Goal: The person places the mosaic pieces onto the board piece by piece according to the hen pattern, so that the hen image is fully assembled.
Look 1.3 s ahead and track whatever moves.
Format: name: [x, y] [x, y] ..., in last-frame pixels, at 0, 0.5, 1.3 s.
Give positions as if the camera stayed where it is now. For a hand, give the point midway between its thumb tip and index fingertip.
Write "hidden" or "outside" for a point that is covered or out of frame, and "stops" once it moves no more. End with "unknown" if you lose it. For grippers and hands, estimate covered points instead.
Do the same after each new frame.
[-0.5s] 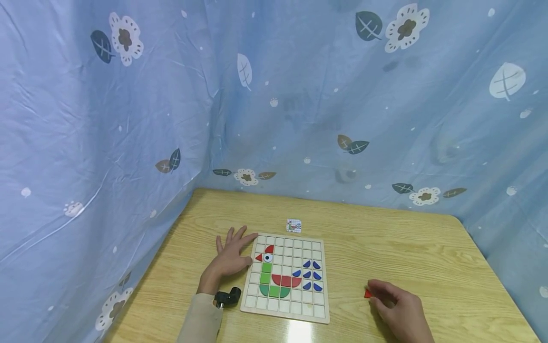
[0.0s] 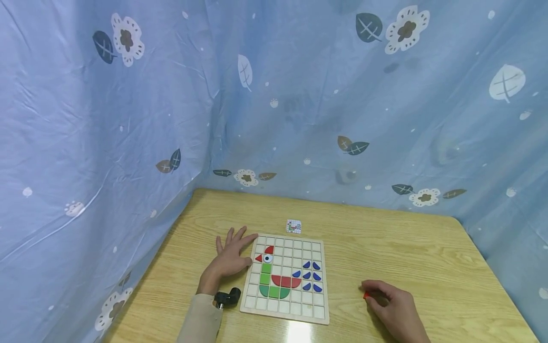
small red triangular mosaic piece: [366, 296] [337, 293] [281, 300]
right hand: [365, 295] [338, 293] [280, 304]

